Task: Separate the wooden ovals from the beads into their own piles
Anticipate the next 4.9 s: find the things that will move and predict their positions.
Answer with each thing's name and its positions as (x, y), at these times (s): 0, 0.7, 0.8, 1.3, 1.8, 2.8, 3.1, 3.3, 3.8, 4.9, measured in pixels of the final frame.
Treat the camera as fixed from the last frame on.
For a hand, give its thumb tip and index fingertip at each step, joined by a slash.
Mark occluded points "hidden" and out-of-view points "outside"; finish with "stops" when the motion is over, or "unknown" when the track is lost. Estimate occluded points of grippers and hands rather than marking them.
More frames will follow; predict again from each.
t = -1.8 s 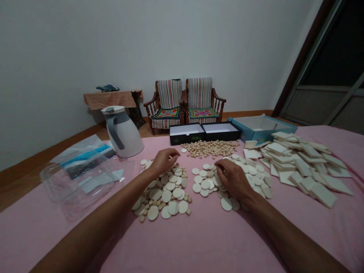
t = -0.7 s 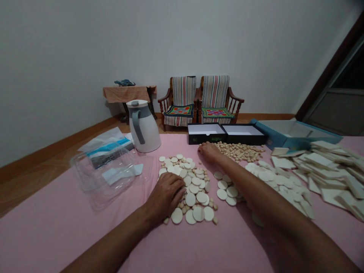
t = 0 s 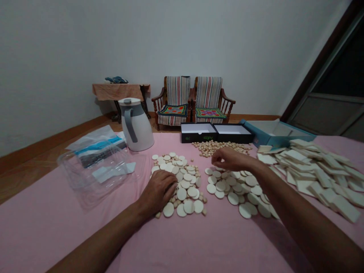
right hand: (217, 164)/(212, 165) (213, 149)/(208, 146) (210, 152)/(205, 151) (202, 164)/(198, 163) (200, 169)/(196, 169) (202, 176)/(197, 175) (203, 177)/(196, 173) (211, 163)/(206, 160) (200, 175)/(196, 174) (201, 174)/(197, 173)

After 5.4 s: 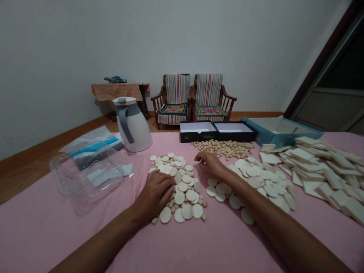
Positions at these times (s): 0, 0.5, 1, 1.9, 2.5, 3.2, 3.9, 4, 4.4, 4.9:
right hand: (202, 163)/(197, 161) (203, 166)/(200, 165) (195, 170)/(191, 166) (234, 177)/(224, 171) (206, 183)/(202, 183) (209, 201)/(206, 204) (208, 194)/(202, 197) (206, 196)/(200, 200) (220, 172)/(213, 165) (205, 203)/(200, 202)

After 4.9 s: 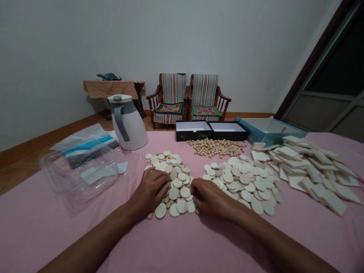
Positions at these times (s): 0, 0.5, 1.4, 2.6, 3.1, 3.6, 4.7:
right hand: (199, 198)/(194, 197) (205, 181)/(202, 178) (199, 173)/(191, 168) (187, 184)/(177, 173) (194, 179)/(187, 177) (206, 174)/(197, 168) (195, 194)/(188, 187)

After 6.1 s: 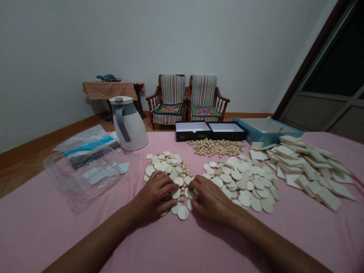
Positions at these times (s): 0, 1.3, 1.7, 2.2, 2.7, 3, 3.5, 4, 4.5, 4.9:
left hand: (178, 200)/(182, 191) (209, 172)/(213, 167) (200, 180)/(202, 181) (193, 160)/(196, 159) (179, 186)/(181, 181) (177, 186)/(179, 182) stops
right hand: (197, 197)/(192, 193) (234, 159)/(235, 162) (233, 158)/(235, 162) (232, 157)/(235, 160) (195, 180)/(190, 182) (200, 167)/(197, 167) (192, 169)/(185, 168) (195, 168)/(191, 167) (192, 173)/(185, 172) (201, 159)/(196, 157)

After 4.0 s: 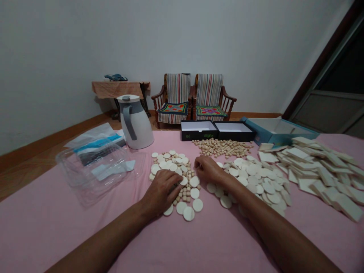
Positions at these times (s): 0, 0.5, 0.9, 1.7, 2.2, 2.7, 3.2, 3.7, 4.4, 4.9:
left hand: (182, 186)/(184, 182) (181, 186)/(184, 182) (182, 186)/(185, 183) (182, 186)/(184, 183) (182, 186)/(184, 182) (181, 186)/(185, 183) (181, 188)/(184, 183) (182, 187)/(185, 183) (170, 178)/(174, 174) (171, 177)/(174, 176)
right hand: (201, 168)/(196, 167) (198, 173)/(191, 172) (207, 160)/(202, 156) (209, 160)/(203, 157) (194, 168)/(191, 168) (203, 148)/(197, 146) (192, 149)/(190, 149) (196, 167)/(191, 166) (173, 163)/(174, 155) (189, 172)/(180, 169)

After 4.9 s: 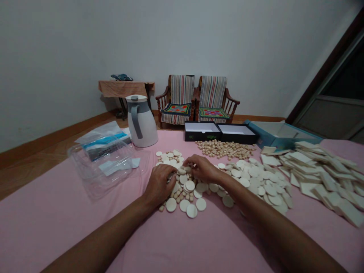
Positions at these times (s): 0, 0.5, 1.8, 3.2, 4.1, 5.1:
right hand: (193, 171)/(184, 168) (217, 168)/(210, 167) (211, 181)/(206, 180) (230, 159)/(226, 157) (193, 155)/(190, 155) (236, 165)/(232, 157)

